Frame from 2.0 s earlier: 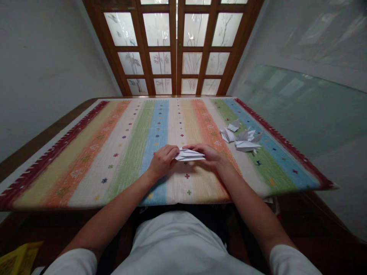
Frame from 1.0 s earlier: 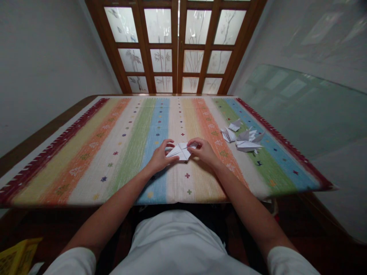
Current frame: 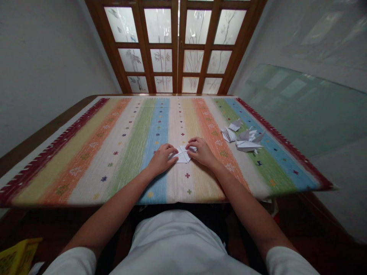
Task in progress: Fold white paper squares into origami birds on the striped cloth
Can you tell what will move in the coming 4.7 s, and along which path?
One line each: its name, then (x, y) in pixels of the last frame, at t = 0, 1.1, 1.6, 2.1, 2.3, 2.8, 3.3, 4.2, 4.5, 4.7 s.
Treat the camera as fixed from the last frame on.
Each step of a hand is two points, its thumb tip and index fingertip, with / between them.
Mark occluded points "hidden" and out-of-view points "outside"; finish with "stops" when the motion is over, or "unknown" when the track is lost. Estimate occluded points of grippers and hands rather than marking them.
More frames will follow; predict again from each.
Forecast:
right hand: (188, 151)/(185, 151) (188, 155)/(183, 154) (183, 164)/(183, 163) (184, 157)/(181, 153) (184, 156)/(181, 154) (184, 156)/(181, 154) (184, 157)/(183, 158) (185, 153)/(184, 156) stops

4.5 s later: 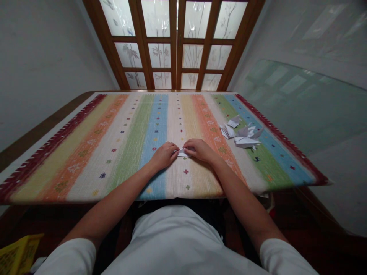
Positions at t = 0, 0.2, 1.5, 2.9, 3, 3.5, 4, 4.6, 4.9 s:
white paper origami bird: (182, 153) (182, 154) (172, 139) (175, 143) (176, 143) (176, 144) stops
left hand: (178, 152)/(180, 153) (178, 153)/(181, 152) (172, 144)/(171, 142) (180, 147)/(176, 144) (179, 147)/(177, 144) (180, 147)/(178, 145) (179, 146)/(178, 145) (172, 145)/(174, 141) (176, 150)/(176, 142)
right hand: (184, 151)/(182, 152) (185, 151)/(182, 151) (185, 142)/(186, 140) (179, 147)/(181, 146) (181, 146)/(181, 145) (181, 146)/(183, 146) (180, 145)/(182, 143) (181, 148)/(180, 142) (182, 149)/(182, 146)

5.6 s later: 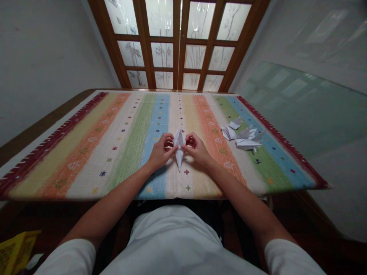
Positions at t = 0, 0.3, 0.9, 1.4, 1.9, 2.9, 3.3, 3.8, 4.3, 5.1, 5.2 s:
white paper origami bird: (179, 147) (181, 150) (182, 151) (181, 150) (179, 146) (179, 140) stops
right hand: (179, 147)/(186, 143) (180, 146)/(187, 142) (180, 145)/(181, 143) (179, 150)/(180, 142) (180, 148)/(175, 139) (179, 148)/(183, 139) (177, 150)/(181, 141) (182, 147)/(181, 145) (180, 148)/(182, 146) (179, 148)/(182, 132) (179, 149)/(182, 132)

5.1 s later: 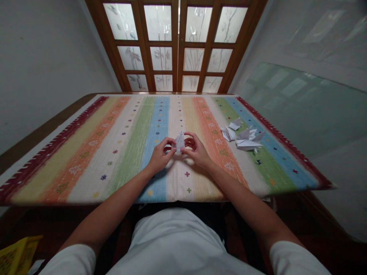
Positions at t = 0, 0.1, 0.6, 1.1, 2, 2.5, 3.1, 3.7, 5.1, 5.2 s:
white paper origami bird: (179, 142) (179, 142) (181, 142) (173, 142) (179, 148) (179, 150) (177, 147) (178, 147) stops
left hand: (177, 149)/(175, 146) (180, 151)/(175, 146) (181, 150)/(178, 147) (177, 148)/(175, 142) (181, 153)/(182, 146) (183, 159)/(181, 149) (179, 155)/(178, 147) (177, 148)/(176, 149) stops
right hand: (179, 150)/(182, 134) (179, 151)/(182, 134) (179, 151)/(181, 143) (178, 153)/(176, 143) (183, 146)/(185, 146) (183, 144)/(186, 144) (183, 144)/(191, 142) (184, 144)/(186, 144) (180, 148)/(182, 144) (180, 148)/(182, 144)

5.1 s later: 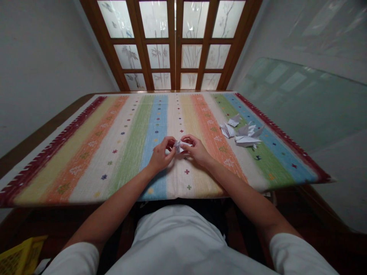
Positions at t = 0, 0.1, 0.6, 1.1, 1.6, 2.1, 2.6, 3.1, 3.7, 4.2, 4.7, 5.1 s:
white paper origami bird: (179, 146) (179, 146) (178, 146) (177, 146) (179, 145) (179, 144) (178, 147) (178, 148) (177, 149) (179, 145) (180, 140) (181, 138)
left hand: (176, 147)/(175, 143) (175, 147)/(174, 139) (173, 145)/(172, 144) (173, 142)/(169, 143) (176, 147)/(174, 143) (176, 147)/(172, 139) (174, 145)/(172, 142) (176, 145)/(175, 145) (175, 142)/(170, 145) (173, 141)/(169, 141) (168, 140)/(165, 136) (169, 140)/(166, 137)
right hand: (179, 146)/(181, 142) (180, 145)/(181, 142) (180, 145)/(181, 142) (181, 144)/(183, 138) (184, 142)/(184, 138) (185, 143)/(185, 138) (183, 147)/(183, 141) (183, 144)/(182, 145) (184, 145)/(183, 145) (185, 141)/(185, 139) (191, 138)/(191, 135) (192, 136)/(194, 133)

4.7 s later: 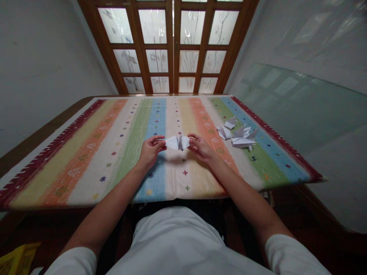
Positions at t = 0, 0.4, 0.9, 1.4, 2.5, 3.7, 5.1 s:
white paper origami bird: (178, 142) (179, 139) (178, 140) (187, 134) (233, 125) (241, 132) (241, 132)
left hand: (167, 141)/(163, 138) (167, 141)/(164, 139) (167, 141)/(164, 140) (166, 141)/(165, 138) (177, 157)/(178, 158) (172, 167)/(176, 148) (147, 126)/(143, 121)
right hand: (189, 140)/(189, 137) (190, 138)/(192, 135) (189, 139)/(190, 136) (196, 133)/(197, 131) (229, 127)/(227, 123) (183, 172)/(176, 148) (195, 125)/(196, 120)

